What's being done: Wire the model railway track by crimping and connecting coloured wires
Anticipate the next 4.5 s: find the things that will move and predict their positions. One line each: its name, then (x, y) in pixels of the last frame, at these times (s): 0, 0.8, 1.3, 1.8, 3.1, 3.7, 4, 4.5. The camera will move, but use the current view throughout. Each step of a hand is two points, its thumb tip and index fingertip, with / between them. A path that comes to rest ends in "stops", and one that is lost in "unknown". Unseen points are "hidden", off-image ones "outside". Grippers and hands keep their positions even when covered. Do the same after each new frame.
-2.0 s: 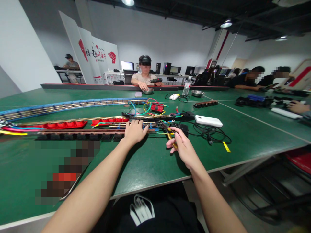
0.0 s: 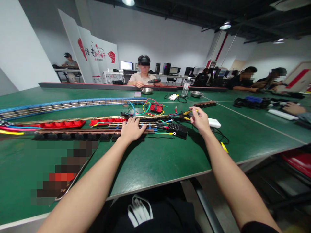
yellow-handled pliers: (189, 115) (184, 116) (182, 117) (175, 119) (187, 116) (186, 116) (187, 116) (191, 113)
right hand: (193, 108)/(189, 109) (180, 118)/(181, 110) (180, 118)/(178, 110) (178, 122)/(170, 117) (197, 109)/(192, 111) (185, 113)/(183, 111) (192, 110)/(189, 109) (196, 116)/(196, 106)

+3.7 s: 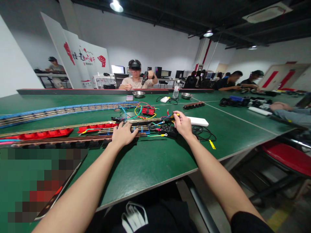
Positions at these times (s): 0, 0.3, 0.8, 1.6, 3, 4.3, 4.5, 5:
right hand: (174, 115)/(172, 113) (180, 112)/(177, 111) (184, 117)/(184, 108) (175, 116)/(176, 110) (170, 118)/(168, 114) (170, 118)/(167, 115) (175, 113)/(174, 109) (180, 109)/(178, 112)

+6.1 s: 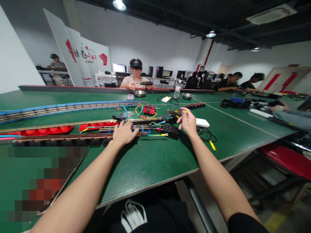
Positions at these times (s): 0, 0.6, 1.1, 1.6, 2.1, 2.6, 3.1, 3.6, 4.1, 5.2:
yellow-handled pliers: (180, 114) (172, 108) (171, 114) (170, 119) (167, 121) (171, 119) (175, 116) (174, 114) (179, 116) (176, 125)
right hand: (183, 110)/(180, 109) (173, 104)/(171, 108) unknown

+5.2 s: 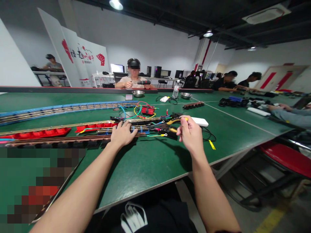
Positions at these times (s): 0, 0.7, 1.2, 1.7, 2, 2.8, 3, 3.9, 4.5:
yellow-handled pliers: (175, 125) (163, 134) (162, 142) (157, 148) (157, 150) (155, 143) (155, 143) (160, 136) (161, 134)
right hand: (182, 117)/(177, 120) (166, 132)/(164, 127) (161, 147)/(154, 133) (159, 154)/(147, 144) (157, 160)/(151, 146) (150, 158)/(159, 138) (150, 157)/(160, 138) (163, 143)/(162, 128) (162, 140)/(163, 126)

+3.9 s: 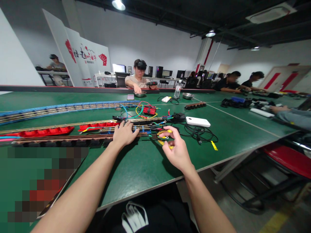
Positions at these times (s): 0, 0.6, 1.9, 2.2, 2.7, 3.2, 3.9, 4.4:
yellow-handled pliers: (162, 136) (163, 134) (156, 139) (160, 140) (162, 135) (164, 132) (163, 137) (157, 135)
right hand: (165, 143)/(165, 128) (164, 140)/(165, 126) (162, 147)/(151, 137) (164, 148)/(154, 139) (168, 142)/(163, 130) (172, 141)/(170, 127) (166, 144)/(157, 134) (163, 149)/(149, 147)

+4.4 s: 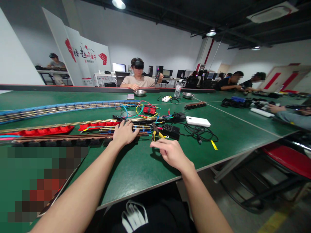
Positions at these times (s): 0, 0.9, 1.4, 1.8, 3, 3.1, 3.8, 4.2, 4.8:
yellow-handled pliers: (157, 135) (163, 132) (162, 134) (166, 132) (178, 118) (177, 117) (173, 117) (173, 118) (171, 119)
right hand: (162, 148)/(149, 146) (165, 134)/(170, 131) (164, 134)/(163, 128) (171, 133)/(168, 128) (183, 113)/(180, 114) (181, 112)/(178, 112) (172, 120)/(170, 113) (172, 121)/(168, 114) (174, 123)/(166, 119)

